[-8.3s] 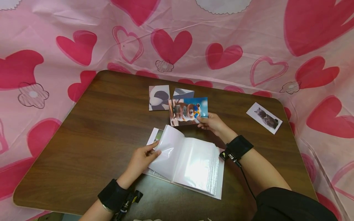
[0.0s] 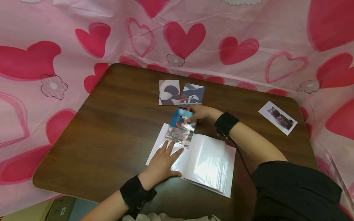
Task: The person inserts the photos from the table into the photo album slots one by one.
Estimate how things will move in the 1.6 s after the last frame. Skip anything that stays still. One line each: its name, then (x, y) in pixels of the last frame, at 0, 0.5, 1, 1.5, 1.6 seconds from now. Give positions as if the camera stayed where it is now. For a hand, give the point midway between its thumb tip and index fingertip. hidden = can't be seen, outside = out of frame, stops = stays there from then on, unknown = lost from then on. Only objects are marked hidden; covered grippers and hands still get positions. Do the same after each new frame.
blue photo of animal in sunglasses: (181, 127) (175, 139) (171, 147) (171, 150) (171, 150)
left hand: (180, 163) (180, 167) (180, 168) (183, 175) (186, 182)
right hand: (186, 118) (181, 121) (178, 130) (201, 96) (205, 93)

